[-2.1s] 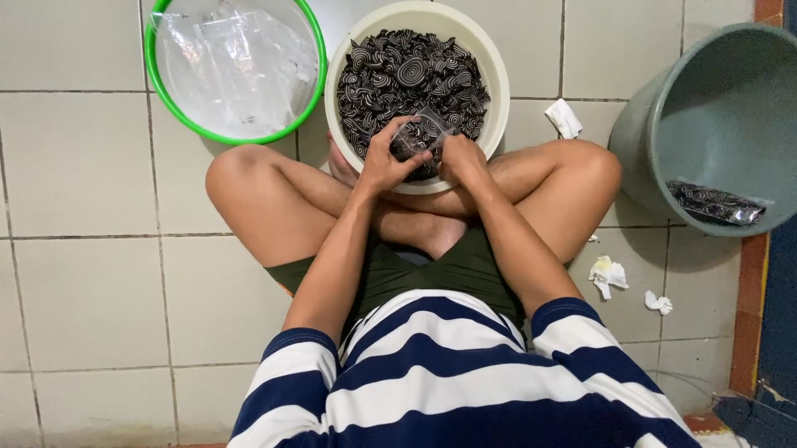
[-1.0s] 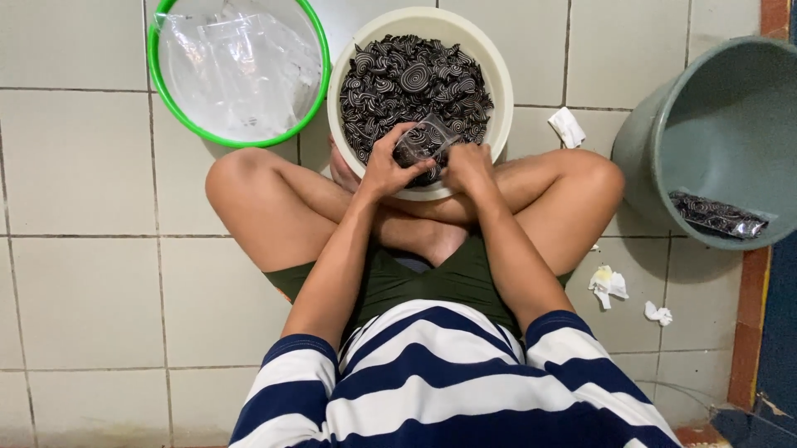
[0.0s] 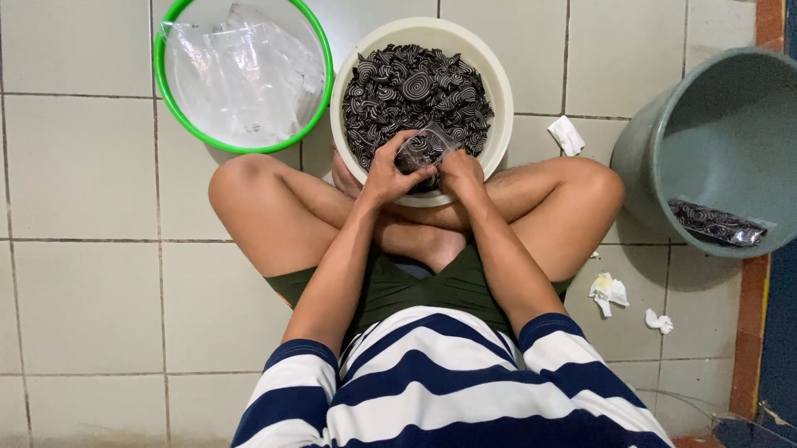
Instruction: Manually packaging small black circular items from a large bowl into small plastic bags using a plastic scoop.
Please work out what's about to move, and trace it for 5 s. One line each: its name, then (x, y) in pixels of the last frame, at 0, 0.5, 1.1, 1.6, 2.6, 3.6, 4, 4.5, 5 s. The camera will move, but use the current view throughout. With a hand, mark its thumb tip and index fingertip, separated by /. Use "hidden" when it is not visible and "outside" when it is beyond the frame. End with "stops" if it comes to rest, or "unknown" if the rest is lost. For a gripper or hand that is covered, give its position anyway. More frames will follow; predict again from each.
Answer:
right hand: (447, 167)/(448, 174) (462, 124)/(467, 124) (450, 184)/(453, 177) (442, 182)/(451, 173) (464, 123)/(461, 120) (448, 182)/(449, 177) (446, 181)/(448, 174) (458, 123)/(459, 115) (456, 133)/(453, 134)

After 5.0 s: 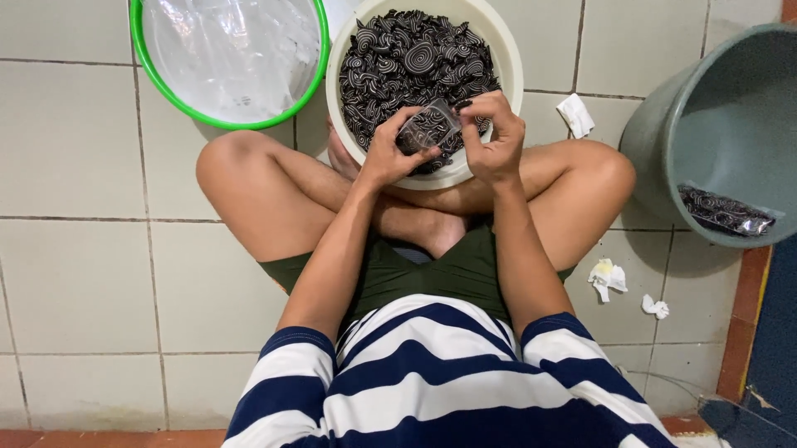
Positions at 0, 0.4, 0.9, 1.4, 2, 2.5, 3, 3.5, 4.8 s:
right hand: (463, 114)/(460, 114) (445, 116)/(442, 118) (433, 127)/(426, 126) (484, 108)/(467, 95) (443, 152)/(447, 156) (444, 153)/(448, 151) (432, 154)/(446, 152) (444, 153)/(449, 158) (462, 141)/(456, 124)

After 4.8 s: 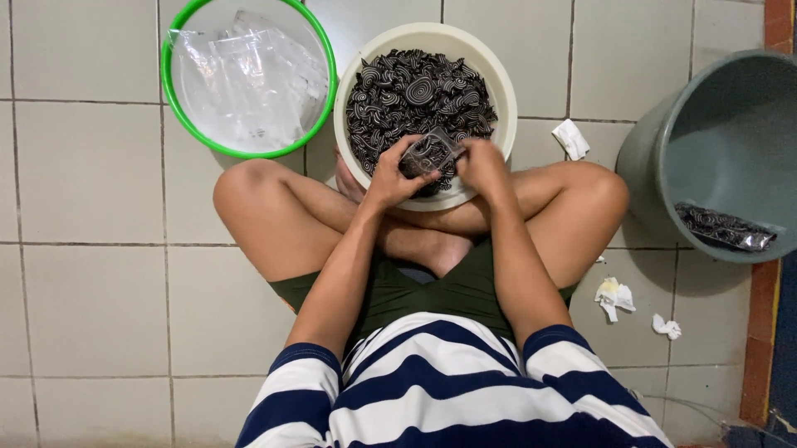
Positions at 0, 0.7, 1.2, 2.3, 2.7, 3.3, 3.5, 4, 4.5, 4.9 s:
left hand: (442, 178)/(430, 146) (442, 179)/(429, 149) (443, 178)/(431, 148) (425, 175)/(430, 143) (441, 178)/(431, 145) stops
right hand: (465, 165)/(459, 150) (451, 174)/(448, 179) (459, 154)/(457, 147) (434, 176)/(420, 153) (483, 136)/(471, 121) (457, 176)/(460, 165) (456, 173)/(458, 165) (451, 177)/(453, 176) (448, 171)/(449, 177) (446, 184)/(446, 183)

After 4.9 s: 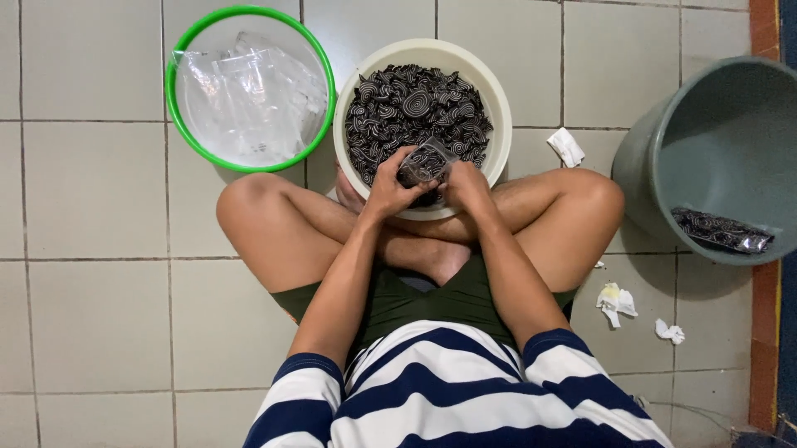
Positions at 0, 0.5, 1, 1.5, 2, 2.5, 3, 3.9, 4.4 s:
right hand: (446, 190)/(446, 189) (436, 156)/(435, 145) (461, 167)/(457, 153) (450, 191)/(453, 191) (449, 178)/(451, 180) (445, 175)/(439, 170) (466, 134)/(464, 129) (451, 187)/(450, 188) (452, 182)/(449, 185)

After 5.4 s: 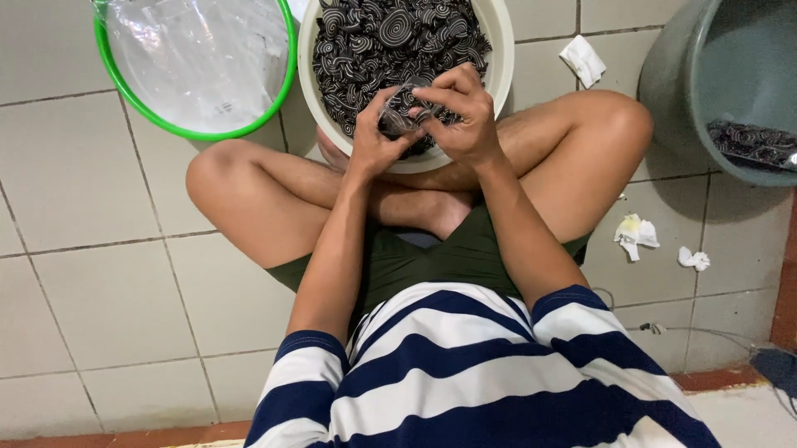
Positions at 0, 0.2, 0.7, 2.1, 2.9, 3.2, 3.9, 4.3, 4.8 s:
right hand: (422, 113)/(414, 94) (425, 102)/(422, 93) (463, 95)/(452, 78) (451, 76)/(438, 72) (399, 140)/(401, 112) (399, 133)/(395, 118) (413, 127)/(407, 110) (454, 138)/(451, 110) (447, 131)/(449, 128)

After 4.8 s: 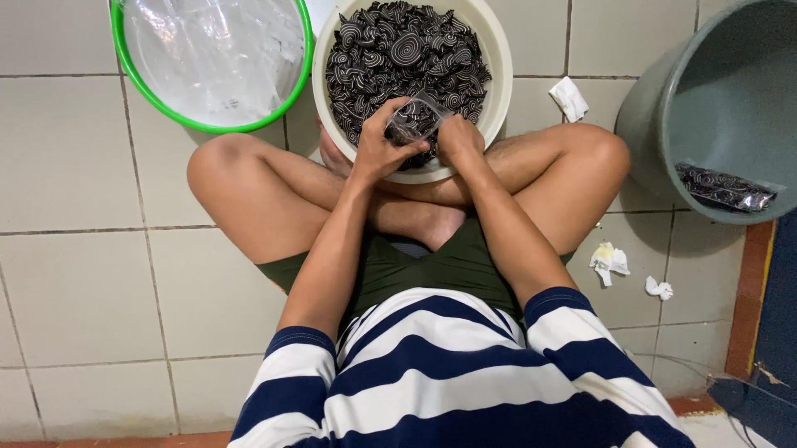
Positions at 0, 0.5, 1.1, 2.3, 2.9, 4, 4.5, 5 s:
right hand: (444, 143)/(446, 140) (447, 115)/(443, 101) (426, 122)/(416, 101) (451, 139)/(452, 117) (429, 149)/(439, 144) (434, 121)/(420, 103) (427, 137)/(414, 131) (471, 93)/(460, 81)

